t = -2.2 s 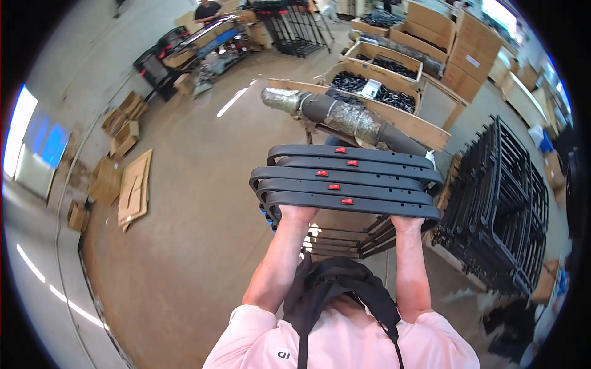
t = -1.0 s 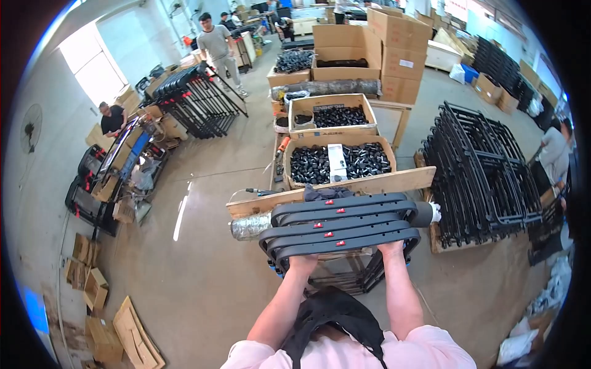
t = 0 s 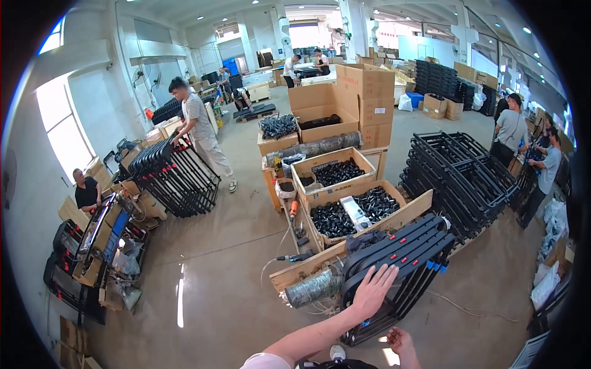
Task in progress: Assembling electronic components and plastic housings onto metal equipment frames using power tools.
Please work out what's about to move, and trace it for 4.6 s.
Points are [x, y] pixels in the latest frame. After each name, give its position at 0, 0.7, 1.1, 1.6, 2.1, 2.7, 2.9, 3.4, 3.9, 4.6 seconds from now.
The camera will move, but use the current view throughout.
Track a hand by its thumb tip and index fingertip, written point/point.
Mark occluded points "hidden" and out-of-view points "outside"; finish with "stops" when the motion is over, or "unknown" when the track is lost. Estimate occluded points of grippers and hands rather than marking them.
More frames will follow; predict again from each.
black metal frame with blue clips: [406, 277] [419, 300] [427, 299] [412, 253] [356, 239] [331, 183] [331, 178] [322, 186] [324, 202] [325, 211]
left hand: [384, 288]/[398, 268] [404, 308]/[402, 298] [376, 307]/[380, 291] [282, 241]/[286, 238] [268, 212]/[267, 219] [280, 160]/[279, 165] [282, 157]/[280, 161] [283, 155]/[282, 156] [282, 157]/[282, 156] [289, 154]/[291, 151]
right hand: [397, 329]/[393, 328] [375, 335]/[367, 339] [392, 335]/[384, 335] outside/[378, 361] [368, 366]/[377, 353] [314, 220]/[312, 222] [319, 226]/[313, 226] [312, 241]/[312, 243] [301, 247]/[301, 248] [313, 294]/[319, 302]

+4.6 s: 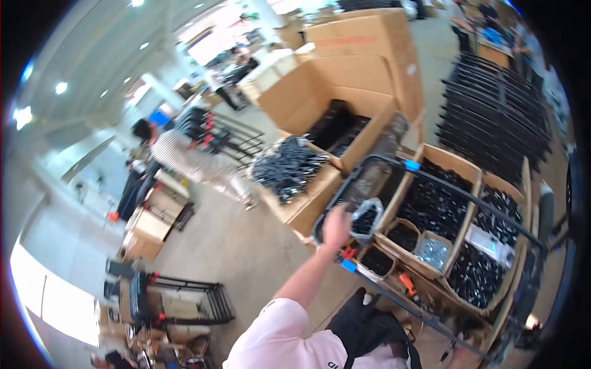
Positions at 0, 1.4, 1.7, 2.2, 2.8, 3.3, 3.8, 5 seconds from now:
black metal frame with blue clips: [434, 254] [448, 256] stops
pneumatic rivet gun with air hose: [454, 341] outside outside [496, 367] [490, 368] outside outside [551, 237]
right hand: [460, 331]/[466, 332] outside [504, 364]/outside [498, 365]/[501, 368] [493, 367]/outside outside/[493, 367] [503, 364]/[508, 361] [551, 226]/[550, 236]

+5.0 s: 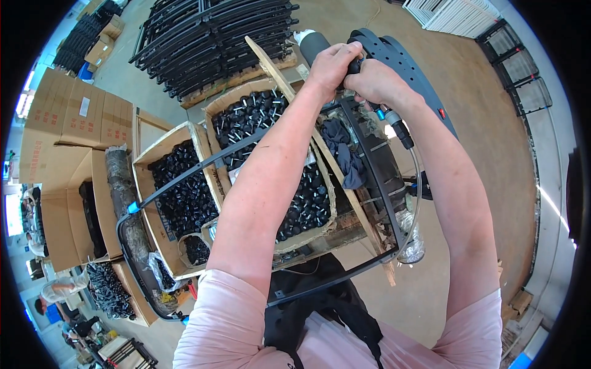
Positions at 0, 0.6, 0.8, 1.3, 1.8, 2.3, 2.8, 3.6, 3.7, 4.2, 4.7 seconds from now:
pneumatic rivet gun with air hose: [368, 88] [368, 97] [370, 96] [349, 99] [206, 157] [205, 156] [222, 159] [231, 219] [231, 258] [276, 338] [280, 336]
left hand: [358, 45]/[361, 58] [358, 53]/[361, 64] [360, 51]/[364, 62] [332, 55]/[335, 66] [171, 118]/[184, 123] [172, 121]/[183, 127] [185, 124]/[197, 122] [199, 183]/[216, 173] [201, 228]/[222, 212] [262, 329]/[271, 322] [264, 329]/[272, 323]
right hand: [349, 86]/[360, 95] [349, 95]/[350, 98] [353, 95]/[352, 94] [327, 102]/[331, 104] [187, 157]/[203, 157] [186, 158]/[202, 160] [198, 160]/[205, 161] [208, 226]/[215, 214] [214, 262]/[226, 257] [261, 340]/[278, 329] [268, 340]/[281, 328]

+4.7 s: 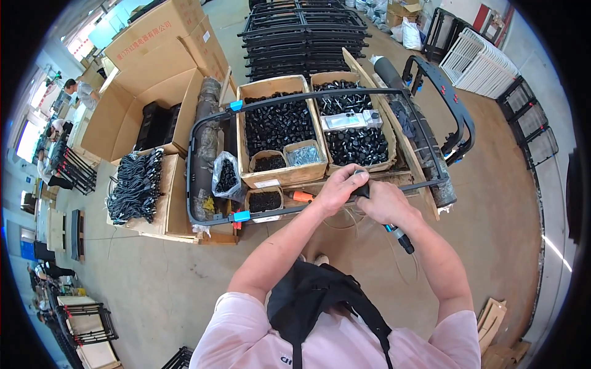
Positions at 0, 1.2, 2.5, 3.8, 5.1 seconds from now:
pneumatic rivet gun with air hose: [371, 197] [372, 208] [263, 159] [243, 147] [241, 148]
left hand: [365, 175]/[368, 178] [368, 188]/[369, 187] [259, 141]/[266, 151] [244, 132]/[236, 144] [244, 137]/[234, 149]
right hand: [359, 201]/[367, 199] [359, 208]/[365, 196] [271, 174]/[263, 149] [246, 159]/[248, 135] [247, 161]/[245, 148]

